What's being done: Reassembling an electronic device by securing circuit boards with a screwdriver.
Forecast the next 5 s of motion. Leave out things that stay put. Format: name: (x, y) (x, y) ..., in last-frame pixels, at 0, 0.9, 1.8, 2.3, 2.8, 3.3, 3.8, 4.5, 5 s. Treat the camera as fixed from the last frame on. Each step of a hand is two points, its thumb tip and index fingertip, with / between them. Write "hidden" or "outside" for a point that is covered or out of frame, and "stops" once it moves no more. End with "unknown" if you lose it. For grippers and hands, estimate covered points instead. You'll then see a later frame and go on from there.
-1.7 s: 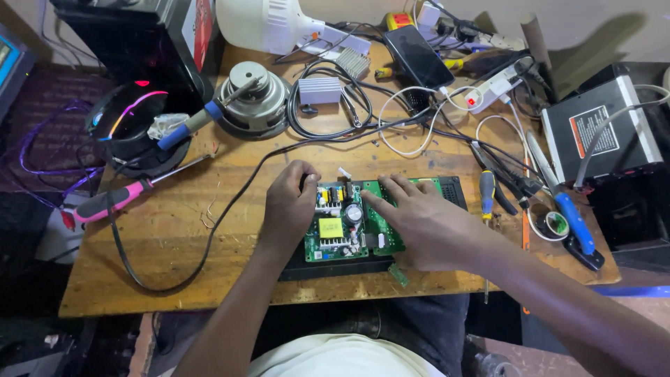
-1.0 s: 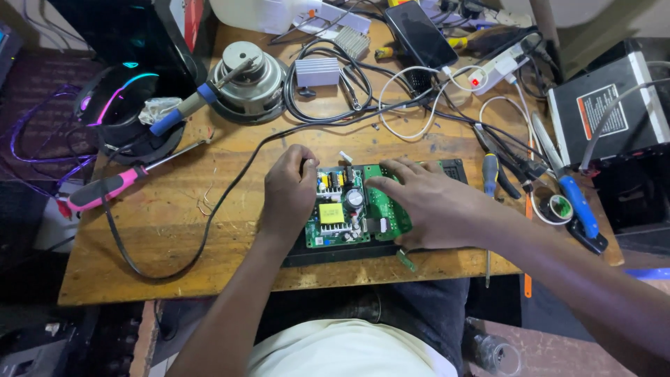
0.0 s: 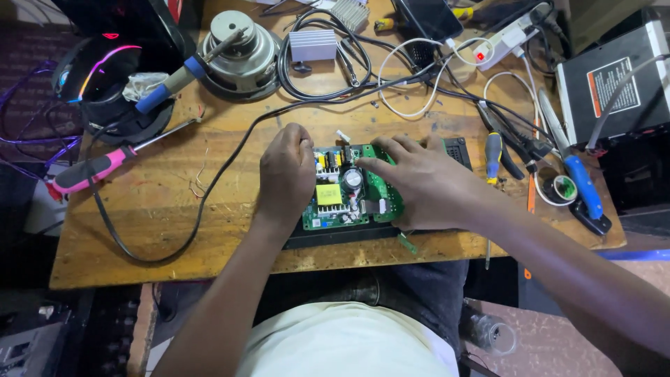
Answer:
black panel with power supply board: (366, 195) (366, 195) (366, 195) (371, 212) (399, 213) (400, 186) (390, 181) (389, 184) (370, 158)
green main circuit board: (406, 182) (416, 174) (416, 174) (414, 198) (453, 178) (462, 157) (427, 138) (420, 147) hidden
left hand: (304, 143)/(310, 150) (275, 136)/(278, 132) (284, 286)/(291, 236) (285, 276)/(287, 247) (277, 256)/(278, 236) (291, 209)/(286, 198) (296, 216)/(286, 204) (287, 211)/(287, 209) (277, 149)/(275, 157)
right hand: (401, 226)/(362, 164) (464, 196)/(467, 168) (460, 251)/(458, 211) (442, 264)/(455, 229) (500, 229)/(509, 227) (507, 193)/(528, 189) (504, 184)/(531, 169) (495, 186)/(543, 139) (492, 188)/(507, 154)

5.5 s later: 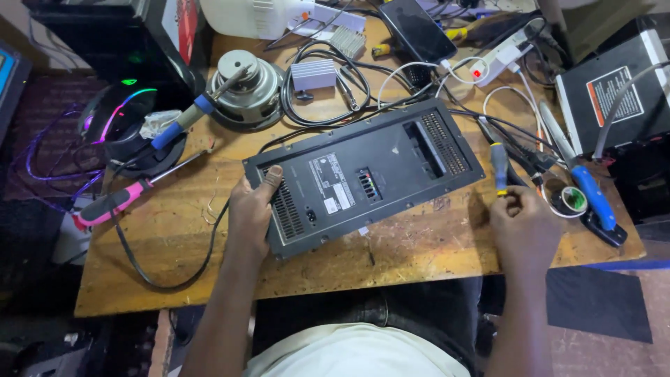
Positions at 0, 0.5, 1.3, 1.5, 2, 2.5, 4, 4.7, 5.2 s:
black panel with power supply board: (366, 178) (377, 201) stops
blue-grey and yellow screwdriver: (500, 185) (499, 136) (458, 128) (458, 129) (436, 136) (417, 146) (425, 146) (447, 121) (470, 85)
left hand: (277, 166)/(274, 169) (287, 181)/(291, 177) (290, 181)/(287, 181) (291, 180)/(287, 182) (292, 180)/(289, 181) (287, 182)/(293, 177) (393, 184)/(398, 171) (394, 182)/(386, 196) (400, 181)/(395, 186)
right hand: (505, 202)/(507, 193) (465, 152)/(476, 135) (435, 146)/(441, 124) (435, 147)/(439, 126) (410, 157)/(425, 123) (411, 159)/(399, 143) (456, 118)/(431, 103) (446, 71)/(428, 74) (447, 56)/(421, 66)

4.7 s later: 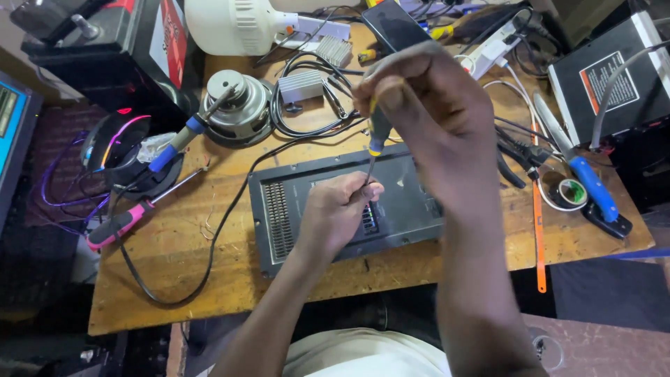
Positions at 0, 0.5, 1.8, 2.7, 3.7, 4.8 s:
blue-grey and yellow screwdriver: (377, 141) (392, 121) hidden hidden (371, 145) (381, 132)
left hand: (376, 187)/(370, 202) (382, 187)/(379, 191) (378, 190)/(375, 197) (381, 195)/(382, 196) stops
right hand: (384, 89)/(372, 91) (386, 73)/(363, 85) (372, 53)/(347, 66) (395, 122)/(426, 147) (386, 163)/(323, 116) (369, 135)/(362, 120)

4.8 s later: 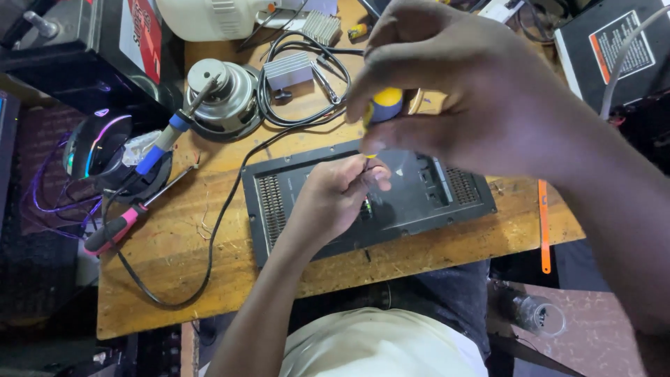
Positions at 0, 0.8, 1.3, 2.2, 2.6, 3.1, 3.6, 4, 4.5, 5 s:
blue-grey and yellow screwdriver: (375, 128) (356, 147) (376, 140) (358, 132) (359, 151) (366, 155) (385, 152) (388, 154) (410, 143) (521, 158)
left hand: (379, 174)/(384, 188) (371, 178)/(346, 193) (372, 181)/(375, 174) (357, 177)/(367, 165) (366, 181)/(368, 179) (368, 177)/(367, 172) (370, 183)/(372, 175) (371, 184)/(365, 183) (362, 198)/(363, 190) (361, 193)/(366, 195)
right hand: (362, 131)/(353, 117) (363, 157)/(342, 129) (372, 114)/(392, 99) (349, 158)/(346, 153) (358, 167)/(359, 160) (357, 164)/(356, 160) (370, 159)/(355, 151) (368, 162)/(362, 155) (374, 169)/(370, 152) (446, 155)/(446, 158)

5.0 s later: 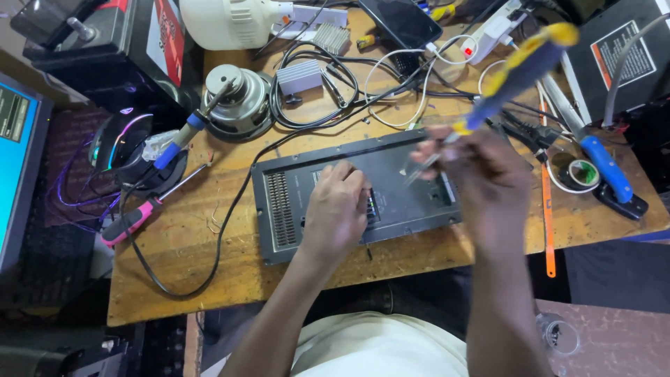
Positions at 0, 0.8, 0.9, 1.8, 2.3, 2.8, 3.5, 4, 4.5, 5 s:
black panel with power supply board: (371, 193) (371, 193) (371, 193) (378, 193) (373, 269) (370, 252) stops
green main circuit board: hidden hidden hidden (380, 159) (380, 159) (380, 159) (377, 162) (391, 210) (399, 226) (427, 229)
blue-grey and yellow screwdriver: (476, 117) (490, 167) (467, 168) stops
left hand: (363, 192)/(368, 195) (231, 209)/(230, 210) (242, 221)/(242, 221) (252, 237)/(238, 226) (265, 280)/(280, 275) (253, 287)/(282, 247) (343, 292)/(375, 273) (378, 259)/(369, 254) (376, 266)/(379, 261) (376, 261)/(372, 256)
right hand: (441, 151)/(440, 153) (496, 192)/(503, 186) (496, 192)/(503, 181) (488, 194)/(502, 171) (504, 273)/(481, 239) (501, 240)/(458, 209) (412, 153)/(422, 122) (471, 211)/(476, 171) (469, 234)/(465, 194) (475, 235)/(474, 226)

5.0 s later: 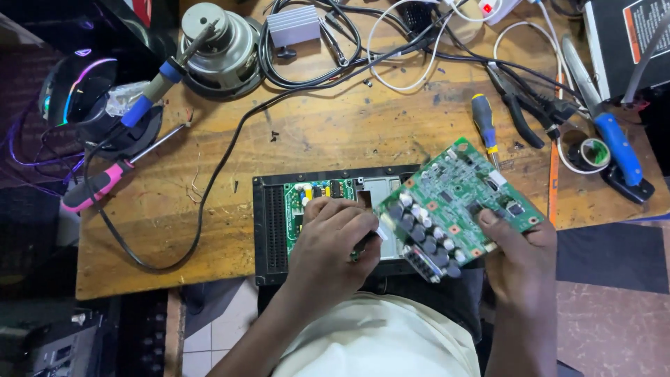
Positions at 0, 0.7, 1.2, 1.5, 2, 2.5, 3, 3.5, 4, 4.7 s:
green main circuit board: (457, 209) (444, 210) (444, 210) (446, 210) (440, 208) (446, 213) (460, 223) (446, 217) stops
left hand: (378, 238)/(375, 233) (378, 237)/(374, 229) (379, 239)/(377, 232) (382, 246)/(374, 243) (370, 249)/(383, 233) (368, 236)/(377, 239) stops
right hand: (485, 214)/(484, 204) (479, 212)/(487, 222) (478, 212)/(488, 222) (480, 208)/(484, 223) (470, 211)/(492, 220) (473, 220)/(470, 224) (484, 231)/(490, 215) (479, 220)/(480, 222) (481, 228)/(493, 203) (480, 222)/(483, 222)

